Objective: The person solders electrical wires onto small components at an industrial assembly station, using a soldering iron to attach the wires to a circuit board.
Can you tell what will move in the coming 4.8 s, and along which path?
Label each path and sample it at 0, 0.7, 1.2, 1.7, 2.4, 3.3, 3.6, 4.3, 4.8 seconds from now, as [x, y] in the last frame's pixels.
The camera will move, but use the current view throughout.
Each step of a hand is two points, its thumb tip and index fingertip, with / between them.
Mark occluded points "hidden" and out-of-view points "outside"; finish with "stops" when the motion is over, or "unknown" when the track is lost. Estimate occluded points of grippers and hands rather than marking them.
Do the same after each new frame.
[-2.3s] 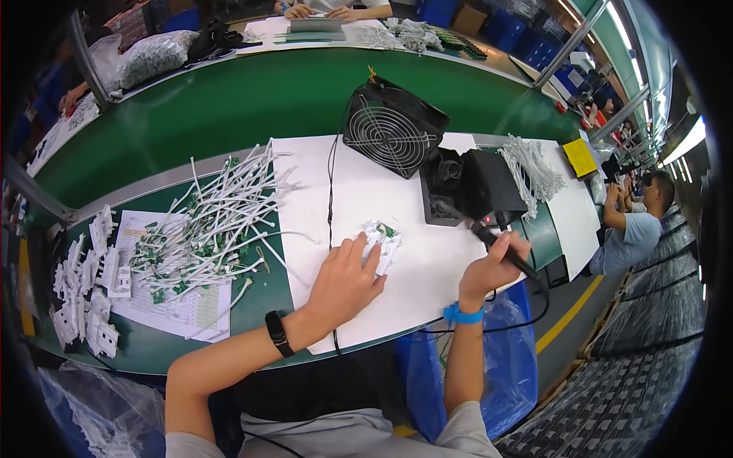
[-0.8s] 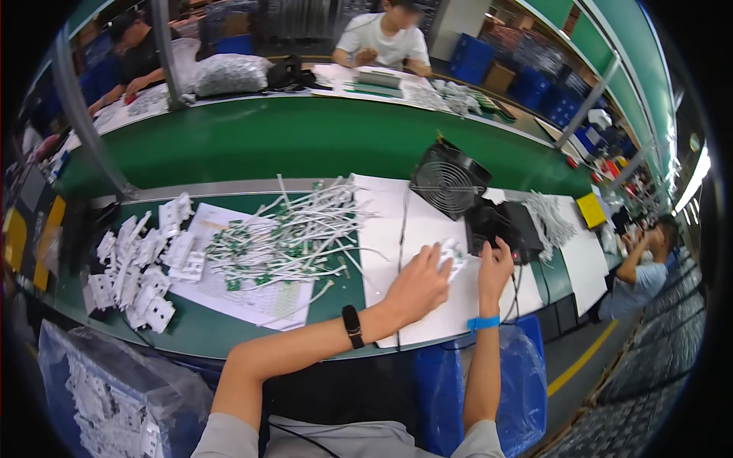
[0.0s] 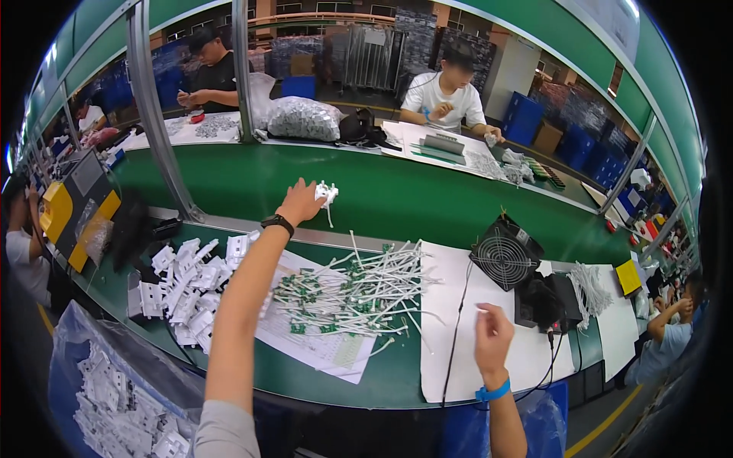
black soldering iron: [543, 302] [543, 302] [543, 302] [543, 302] [543, 302] [543, 302] [548, 297] [550, 333] [535, 344]
white plastic housing with wired board: [326, 192] [293, 197] stops
white plastic housing: [239, 247] [255, 249] [283, 227] [351, 267] [382, 285] [473, 315] [490, 356] [488, 334] [487, 333]
small green circuit board with white wire: hidden [316, 266] [357, 215] [369, 245] [397, 268] [475, 303] [495, 348] [488, 333] [487, 331]
left hand: [327, 200]/[313, 183] [253, 258]/[251, 230] [284, 204]/[297, 204] [363, 227]/[382, 233] [394, 277]/[389, 275] [477, 305]/[469, 290] [494, 353]/[491, 337] [477, 340]/[489, 320] [470, 345]/[485, 336]
right hand: [479, 316]/[478, 309] [315, 268]/[316, 264] [362, 218]/[362, 217] [378, 247]/[380, 245] [397, 272]/[409, 256] [499, 329]/[499, 329] [535, 294]/[537, 295] [545, 327]/[546, 325] [543, 337]/[539, 339]

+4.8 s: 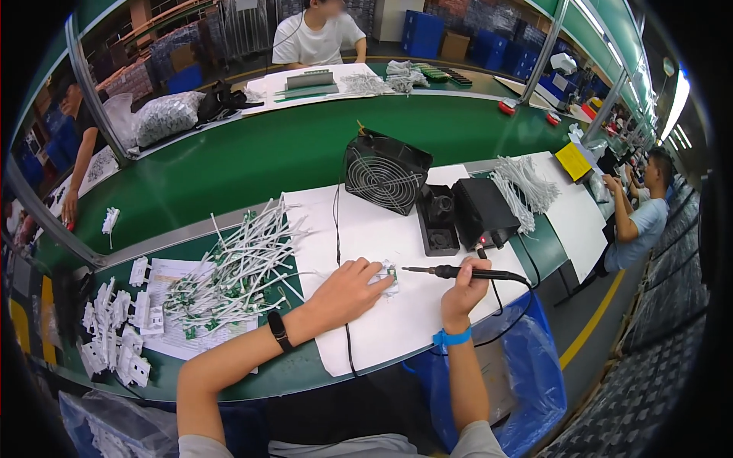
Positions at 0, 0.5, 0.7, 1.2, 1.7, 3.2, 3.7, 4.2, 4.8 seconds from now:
black soldering iron: [458, 273] [448, 270] [447, 270] [446, 269] [452, 272] [441, 275] [457, 271] [461, 261] [437, 267]
small green circuit board with white wire: [391, 273] [391, 272] [392, 272] [392, 272] [389, 271] [385, 271] [387, 264] [400, 257] [399, 256]
left hand: [375, 295]/[389, 279] [375, 294]/[388, 279] [375, 294]/[388, 279] [376, 294]/[389, 279] [373, 292]/[388, 277] [363, 287]/[377, 275] [369, 293]/[380, 272] [395, 298]/[393, 266] [399, 298]/[391, 276]
right hand: [466, 263]/[463, 265] [449, 262]/[451, 264] [449, 262]/[451, 264] [450, 262]/[452, 264] [460, 263]/[460, 266] [437, 269]/[442, 271] [460, 264]/[460, 266] [466, 259]/[465, 255] [438, 261]/[441, 263]

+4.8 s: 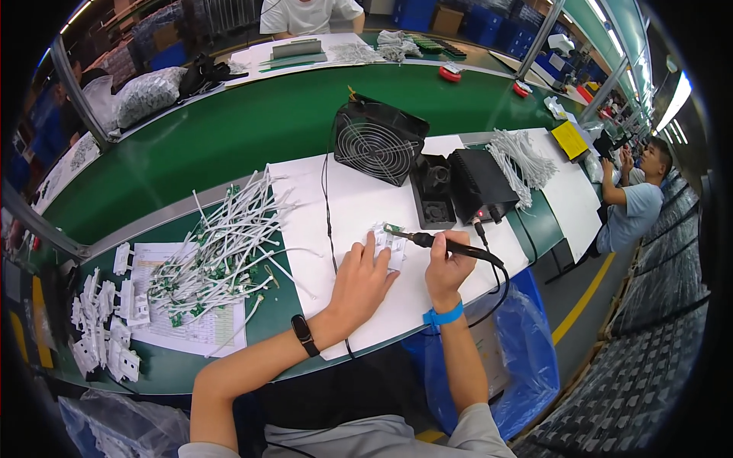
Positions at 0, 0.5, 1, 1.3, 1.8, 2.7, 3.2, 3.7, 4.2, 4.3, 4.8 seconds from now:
black soldering iron: [435, 242] [435, 240] [436, 241] [439, 243] [456, 243] [456, 240] [455, 241] [482, 193] [457, 179] [458, 182] [468, 172]
white plastic housing: [389, 245] [386, 244] [386, 244] [386, 244] [387, 245] [385, 245] [384, 245] [381, 247] [373, 252] [375, 257] [247, 297]
right hand: [435, 236]/[438, 237] [434, 231]/[438, 234] [434, 232]/[437, 236] [443, 234]/[444, 238] [468, 234]/[462, 238] [464, 231]/[459, 234] [462, 232]/[457, 234] [487, 186]/[485, 190] [448, 175]/[454, 177] [449, 178]/[455, 180] [459, 173]/[458, 171]

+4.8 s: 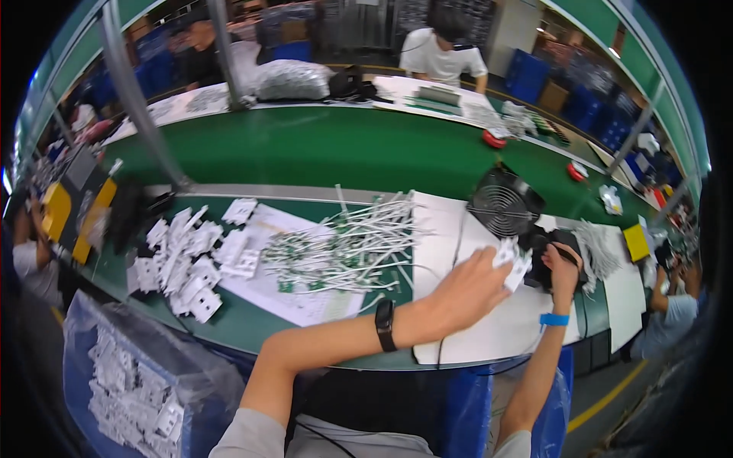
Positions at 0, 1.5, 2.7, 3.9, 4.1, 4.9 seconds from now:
white plastic housing: [512, 263] [230, 156] stops
white plastic housing: [239, 211] [261, 195] [348, 264] [400, 313] [401, 318] [393, 322]
small green circuit board with white wire: hidden [356, 206] [403, 280] [411, 288] [409, 291] [406, 297]
left hand: [503, 292]/[505, 262] [273, 212]/[260, 186] [347, 255]/[367, 246] [421, 251]/[426, 304] [431, 258]/[426, 295] [428, 258]/[417, 295]
right hand: [551, 248]/[549, 247] [374, 156]/[374, 161] [414, 285]/[412, 278] [424, 292]/[419, 280] [415, 295]/[410, 283] [403, 308]/[405, 293]

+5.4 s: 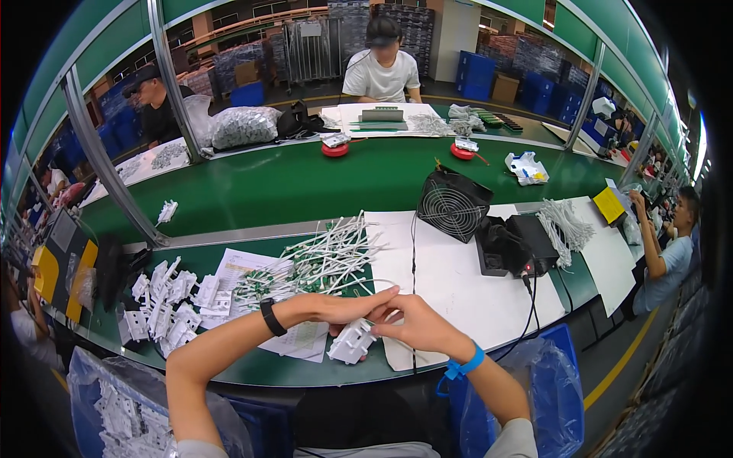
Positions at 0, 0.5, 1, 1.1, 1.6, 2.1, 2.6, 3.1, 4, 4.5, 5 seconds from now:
black soldering iron: [510, 244] [510, 244] [510, 244] [510, 244] [510, 244] [510, 244] [510, 244] [509, 249] [535, 260] [525, 244] [516, 267]
white plastic housing: [353, 340] [390, 290] [413, 261] [422, 256] [435, 303] [461, 298] [462, 292] [450, 295] [459, 290] [461, 294] [450, 293]
small green circuit board with white wire: [386, 291] [408, 273] [428, 256] [434, 251] [449, 296] [469, 294] [469, 288] [458, 288] [463, 285] [466, 288] [456, 288]
left hand: [396, 284]/[384, 329] [408, 292]/[388, 292] [424, 251]/[414, 262] [433, 252]/[428, 261] [448, 303]/[438, 301] [446, 304]/[462, 283] [453, 310]/[461, 292] [454, 322]/[459, 292] [458, 313]/[462, 289] [453, 316]/[460, 292] [445, 316]/[450, 291]
right hand: [374, 328]/[372, 318] [408, 288]/[406, 282] [424, 281]/[423, 273] [418, 288]/[418, 281] [455, 296]/[452, 301] [472, 293]/[470, 297] [478, 278]/[474, 291] [504, 252]/[510, 255] [535, 251]/[535, 253] [530, 243]/[529, 235] [521, 267]/[520, 264]

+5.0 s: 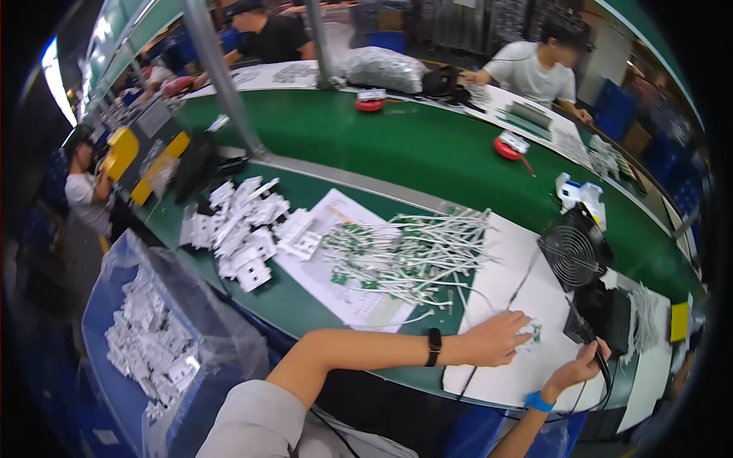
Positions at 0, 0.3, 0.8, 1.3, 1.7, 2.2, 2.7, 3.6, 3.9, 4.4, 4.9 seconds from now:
black soldering iron: [592, 341] [589, 338] [581, 361] [585, 365] [594, 348] [602, 333] [597, 338] [573, 356] stops
white plastic housing: [528, 335] [524, 337] [525, 333] [526, 337] [527, 331] [526, 332] [523, 330] [509, 338] stops
small green circuit board with white wire: [536, 333] [532, 334] [532, 335] [534, 335] [534, 329] [533, 329] [531, 328] [519, 341] stops
left hand: [511, 355]/[529, 333] [508, 355]/[524, 335] [506, 345]/[527, 334] [508, 346]/[530, 339] [512, 347]/[528, 340] [515, 348]/[527, 341] [512, 350]/[524, 340] [498, 350]/[516, 344] stops
right hand: [596, 344]/[596, 340] [596, 337]/[591, 335] [592, 360]/[583, 364] [596, 363]/[591, 361] [605, 354]/[600, 350] [611, 348]/[613, 336] [607, 348]/[605, 341] [573, 350]/[572, 355] stops

